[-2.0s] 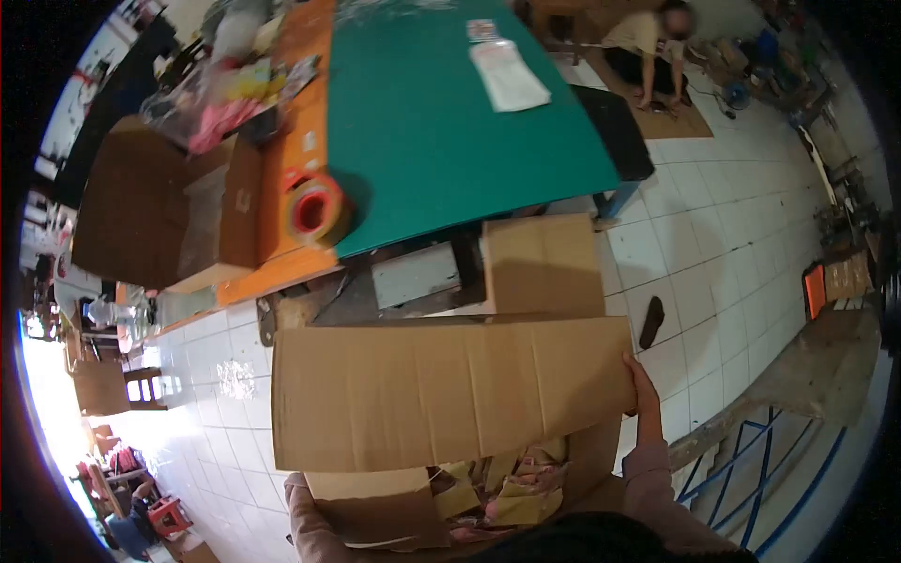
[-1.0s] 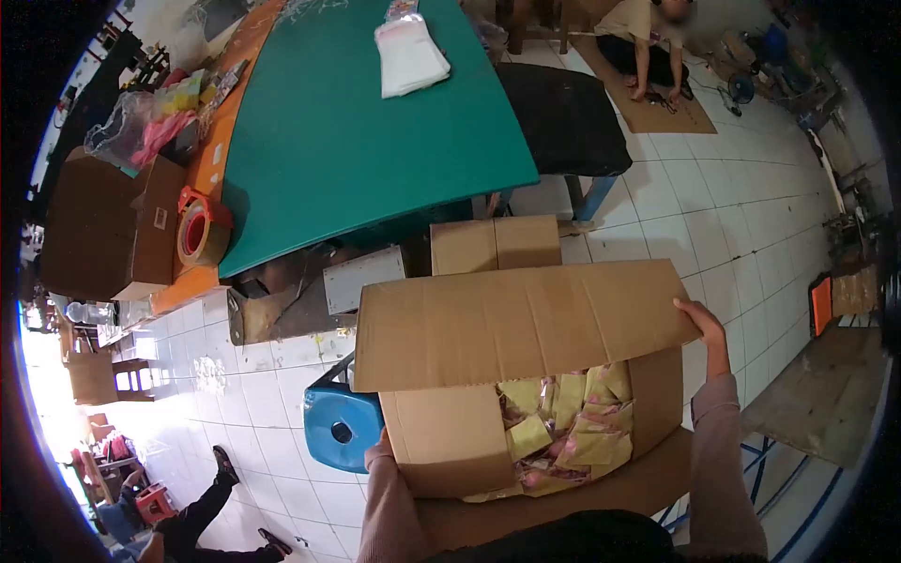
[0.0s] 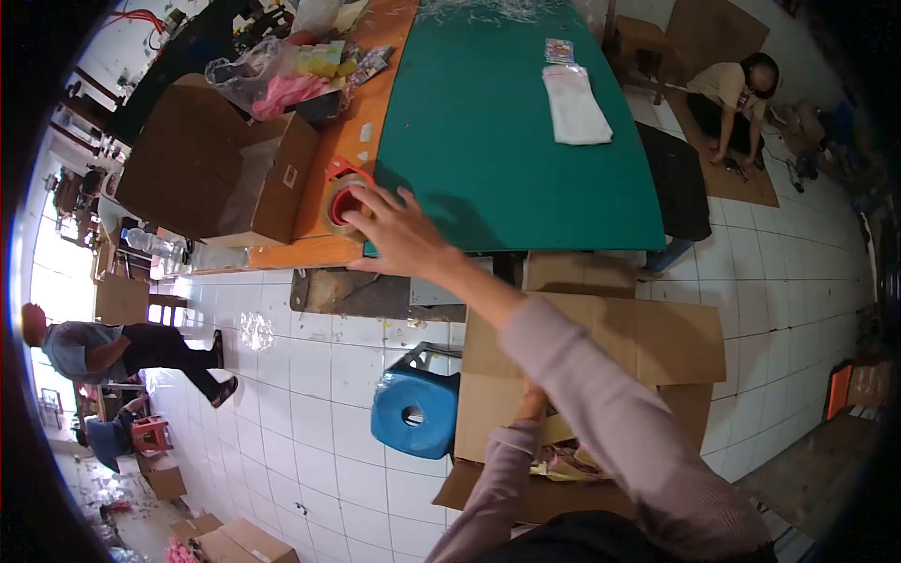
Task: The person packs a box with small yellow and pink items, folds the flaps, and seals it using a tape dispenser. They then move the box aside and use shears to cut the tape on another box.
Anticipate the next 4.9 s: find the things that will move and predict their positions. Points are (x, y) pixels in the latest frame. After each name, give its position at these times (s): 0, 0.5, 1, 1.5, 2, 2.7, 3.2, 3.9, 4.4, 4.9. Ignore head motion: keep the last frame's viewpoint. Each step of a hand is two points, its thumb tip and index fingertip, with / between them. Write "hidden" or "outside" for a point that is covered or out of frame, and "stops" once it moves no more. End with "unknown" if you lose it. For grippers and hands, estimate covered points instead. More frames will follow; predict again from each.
large cardboard box: (584, 408) (584, 408) (601, 409) (596, 394) (593, 389) (584, 393) (586, 391) (584, 388) stops
red tape dispenser with brown tape: (348, 201) (495, 191) (526, 184) stops
right hand: (368, 250)/(368, 217) (517, 242)/(511, 210) (587, 524)/(600, 511) (596, 426)/(605, 417) (606, 329)/(619, 319) (612, 306)/(614, 308) (604, 292)/(611, 302) (604, 294)/(607, 304) (658, 401)/(686, 382) (669, 397)/(700, 385)

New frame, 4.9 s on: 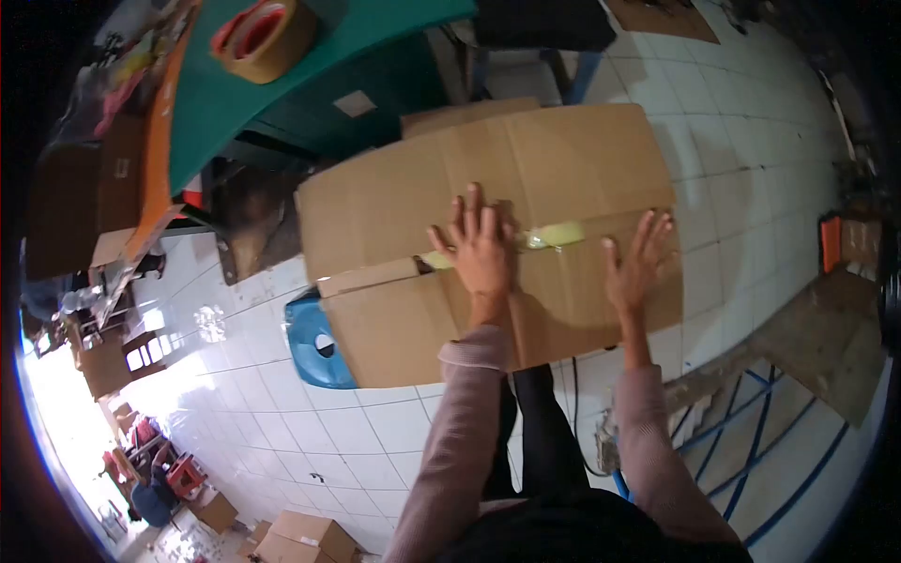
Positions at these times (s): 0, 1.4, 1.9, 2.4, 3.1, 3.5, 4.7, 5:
large cardboard box: (493, 246) (478, 247) (485, 249) (491, 258) (492, 245) (484, 233) (411, 214) (464, 253)
red tape dispenser with brown tape: (265, 38) (265, 38) (265, 38) (265, 38) (265, 38) (265, 38) outside outside
left hand: (496, 213)/(487, 205) (509, 216)/(497, 209) (516, 224)/(495, 207) (456, 142)/(442, 135) (483, 134)/(472, 125) (495, 128)/(469, 116) (355, 191)/(349, 192) (426, 244)/(389, 213)
right hand: (611, 240)/(654, 215) (497, 361)/(487, 350) (456, 133)/(479, 113) (472, 136)/(481, 123) (497, 129)/(509, 124) (410, 51)/(406, 49) outside outside

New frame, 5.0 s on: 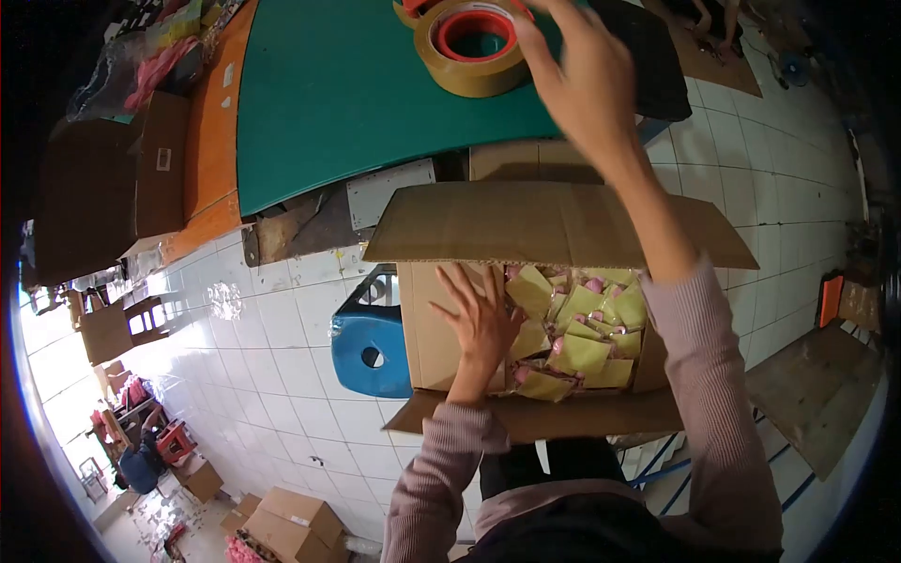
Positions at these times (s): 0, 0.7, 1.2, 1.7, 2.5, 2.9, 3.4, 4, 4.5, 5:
large cardboard box: (549, 321) (545, 291) (534, 288) (548, 291) (552, 279) (547, 293) stops
left hand: (512, 302)/(482, 268) (395, 299)/(386, 271) (363, 300)/(344, 277) (535, 168)/(547, 147) (475, 161)/(445, 141) (529, 224)/(527, 184) (524, 214)/(523, 182) (548, 306)/(533, 268) (550, 367)/(548, 330) (543, 360)/(549, 335)
right hand: (521, 45)/(525, 28) (543, 216)/(539, 184) (548, 203)/(545, 172) (539, 212)/(518, 192) (515, 208)/(492, 193) (553, 205)/(543, 177) (564, 189)/(564, 176) (539, 289)/(541, 257) (548, 368)/(540, 339) (551, 380)/(544, 365)

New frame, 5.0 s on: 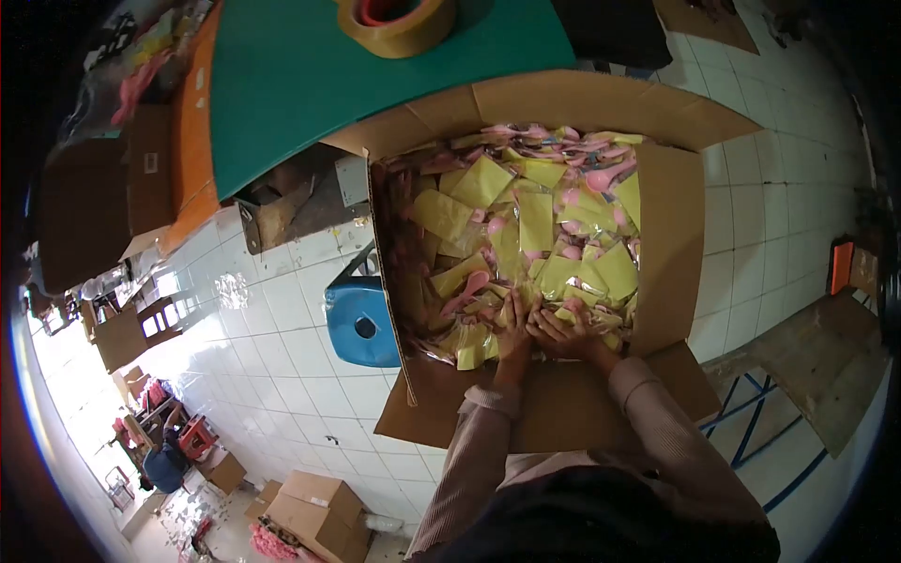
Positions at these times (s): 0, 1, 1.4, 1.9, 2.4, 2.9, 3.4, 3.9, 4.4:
large cardboard box: (535, 253) (528, 245) (545, 244) (547, 252) (544, 279) (553, 265) (548, 234) (548, 238) (540, 241)
left hand: (535, 322)/(538, 295) (430, 309)/(425, 271) (501, 249)/(486, 208) (496, 247)/(483, 209) (512, 162)/(501, 125) (534, 151)/(516, 134) (532, 151)/(520, 132) (548, 155)/(522, 126) (534, 147)/(523, 129)
right hand: (542, 341)/(532, 326) (594, 285)/(598, 249) (642, 229)/(645, 202) (617, 161)/(597, 132) (604, 243)/(583, 228) (524, 428)/(535, 413) (508, 289)/(537, 275) (509, 288)/(538, 270) (553, 123)/(568, 130)

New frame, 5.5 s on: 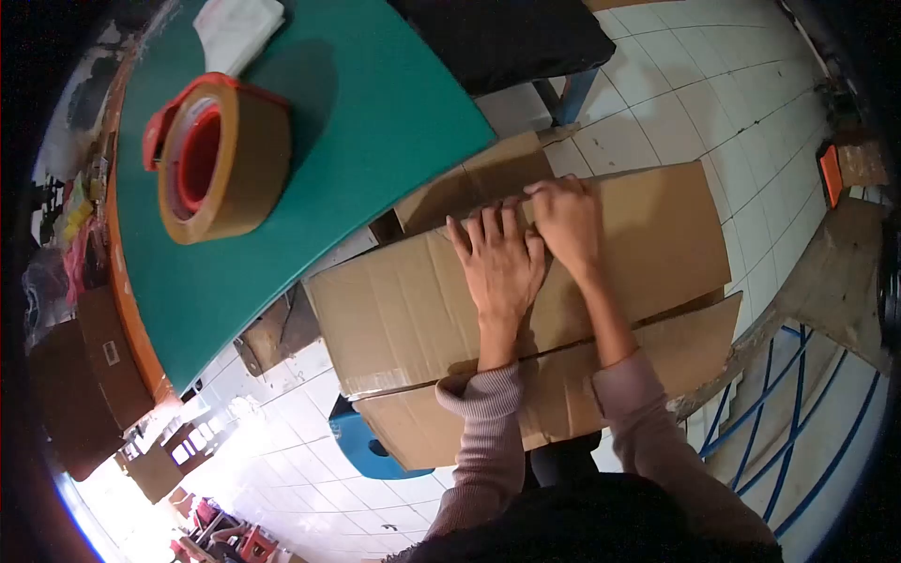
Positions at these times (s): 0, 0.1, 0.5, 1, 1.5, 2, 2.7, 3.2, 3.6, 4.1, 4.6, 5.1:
red tape dispenser with brown tape: (218, 158) (218, 158) (164, 161) (656, 263) (587, 208) (572, 209) (565, 273) (565, 266) (563, 260) (561, 263) (580, 303) (595, 438)
left hand: (526, 238)/(511, 205) (528, 236)/(508, 203) (534, 233)/(507, 200) (515, 231)/(508, 200) (501, 213)/(501, 189) (542, 123)/(547, 148) (493, 124)/(485, 128) (508, 188)/(497, 179) (573, 365)/(530, 304) (507, 244)/(482, 218) (520, 214)/(509, 205) (530, 223)/(520, 192)
right hand: (549, 183)/(543, 188) (580, 154)/(564, 153) (166, 173)/(198, 127) (679, 276)/(689, 222) (569, 224)/(599, 197) (570, 228)/(592, 190) (575, 280)/(578, 250) (573, 263)/(574, 240) (572, 247)/(573, 231) (568, 261)/(569, 243) (586, 312)/(589, 286) (587, 473)/(596, 448)

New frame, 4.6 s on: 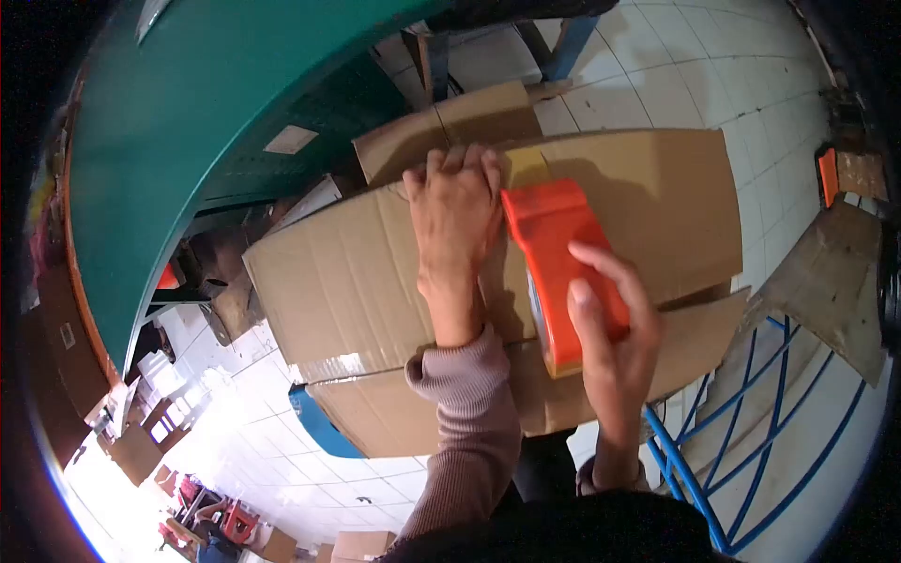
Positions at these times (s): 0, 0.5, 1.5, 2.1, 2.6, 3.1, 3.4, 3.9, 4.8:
large cardboard box: (507, 310) (518, 305) (514, 272) stops
red tape dispenser with brown tape: (566, 274) (575, 433) (562, 448) (552, 444) (626, 439) (686, 442) (669, 389) (334, 440) (345, 504)
left hand: (494, 161)/(481, 151) (506, 171)/(495, 134) (556, 319)/(569, 288) (580, 396)/(579, 356) (535, 395)/(513, 356) (328, 347)/(290, 360) (321, 341)/(308, 351) (279, 378)/(285, 366) (322, 461)/(335, 448)
right hand: (575, 287)/(580, 252) (563, 474)/(576, 447) (562, 466)/(568, 451) (546, 455)/(554, 444) (629, 426)/(633, 416) (696, 450)/(695, 443) (681, 403)/(678, 392) (346, 458)/(334, 392) (358, 562)/(317, 507)

